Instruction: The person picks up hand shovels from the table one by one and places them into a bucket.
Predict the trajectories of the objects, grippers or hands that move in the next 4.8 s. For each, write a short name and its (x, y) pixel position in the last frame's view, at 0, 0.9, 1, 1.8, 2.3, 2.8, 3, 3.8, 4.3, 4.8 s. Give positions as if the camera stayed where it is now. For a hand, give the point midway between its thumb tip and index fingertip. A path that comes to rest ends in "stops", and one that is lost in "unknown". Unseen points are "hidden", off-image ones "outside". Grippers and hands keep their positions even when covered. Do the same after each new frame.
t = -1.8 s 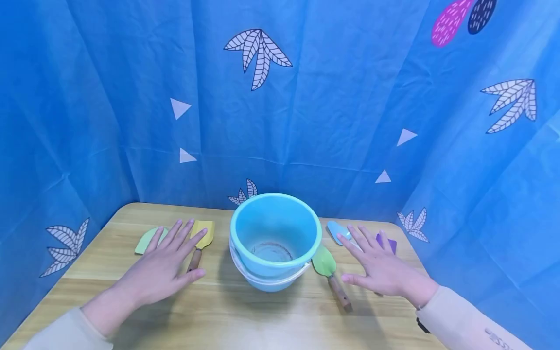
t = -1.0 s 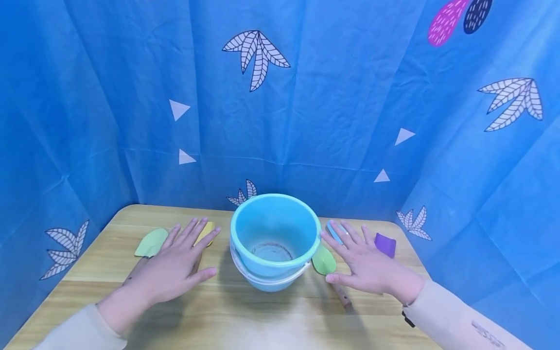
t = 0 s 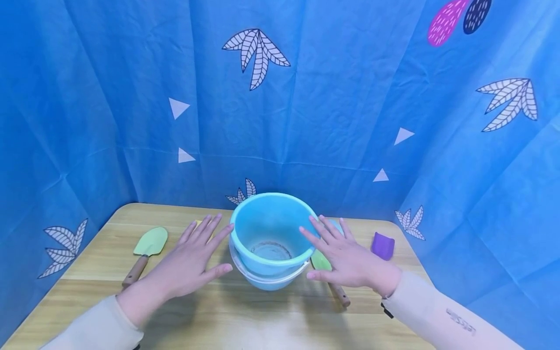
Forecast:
left hand: (227, 246) (243, 248) (246, 248) (254, 250) (249, 257) (250, 256) (249, 253) (223, 238) (204, 239) (192, 248)
right hand: (301, 252) (289, 252) (288, 252) (281, 268) (282, 269) (281, 270) (281, 271) (282, 274) (283, 277) (284, 279)

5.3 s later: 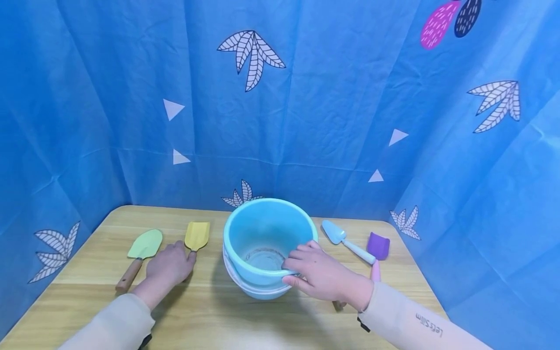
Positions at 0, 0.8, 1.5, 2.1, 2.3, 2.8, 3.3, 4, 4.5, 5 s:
yellow shovel with wooden handle: (194, 245) (196, 245) (196, 244) (192, 239) (191, 235) (193, 217) (202, 205) (214, 206) (214, 214) (222, 221)
left hand: (182, 254) (185, 258) (185, 260) (183, 258) (182, 252) (182, 238) (189, 226) (207, 226) (213, 229) (223, 232)

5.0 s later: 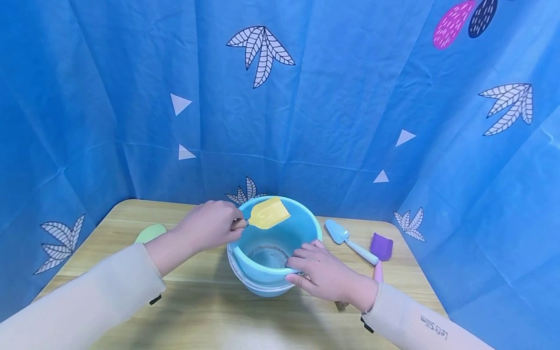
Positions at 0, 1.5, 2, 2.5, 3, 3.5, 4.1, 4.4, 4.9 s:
yellow shovel with wooden handle: (251, 221) (266, 243) (263, 250) stops
left hand: (229, 229) (254, 244) (257, 248) (260, 250) (256, 251) stops

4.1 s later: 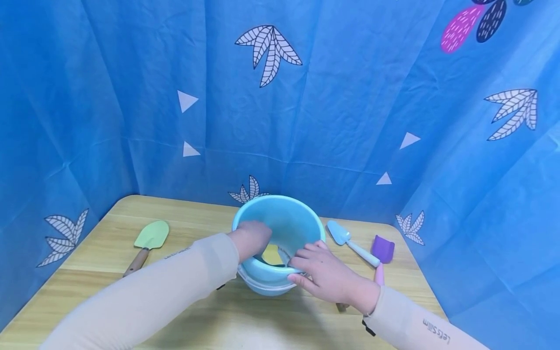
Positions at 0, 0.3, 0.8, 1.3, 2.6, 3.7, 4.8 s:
left hand: (256, 251) (256, 252) (258, 252) (264, 243) (258, 217) (216, 214) (170, 224)

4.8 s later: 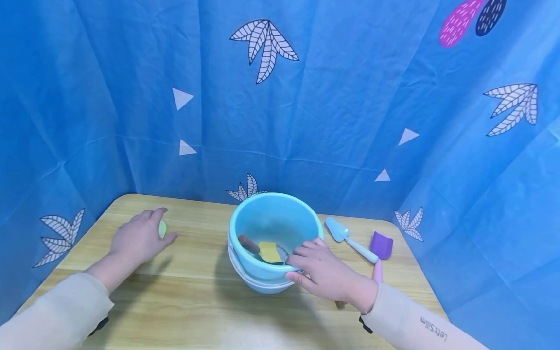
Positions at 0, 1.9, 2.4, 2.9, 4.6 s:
light green shovel with wooden handle: (161, 230) hidden (142, 247) (143, 247) (136, 242)

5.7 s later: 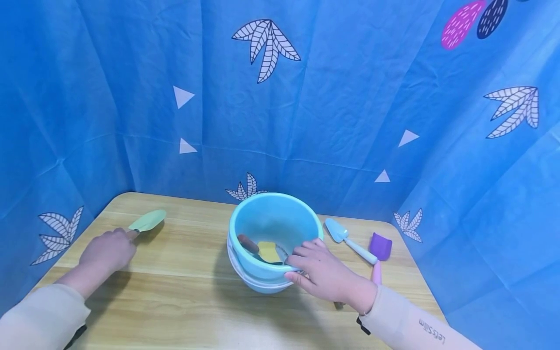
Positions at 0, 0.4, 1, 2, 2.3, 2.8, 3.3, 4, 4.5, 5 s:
light green shovel with wooden handle: (136, 230) (146, 225) (159, 212) (178, 205) (184, 203) (196, 202) (214, 201) (237, 208) (250, 215) (256, 216)
left hand: (127, 239) (136, 234) (144, 222) (163, 216) (170, 210) (180, 211) (198, 210) (221, 215) (233, 220) (239, 220)

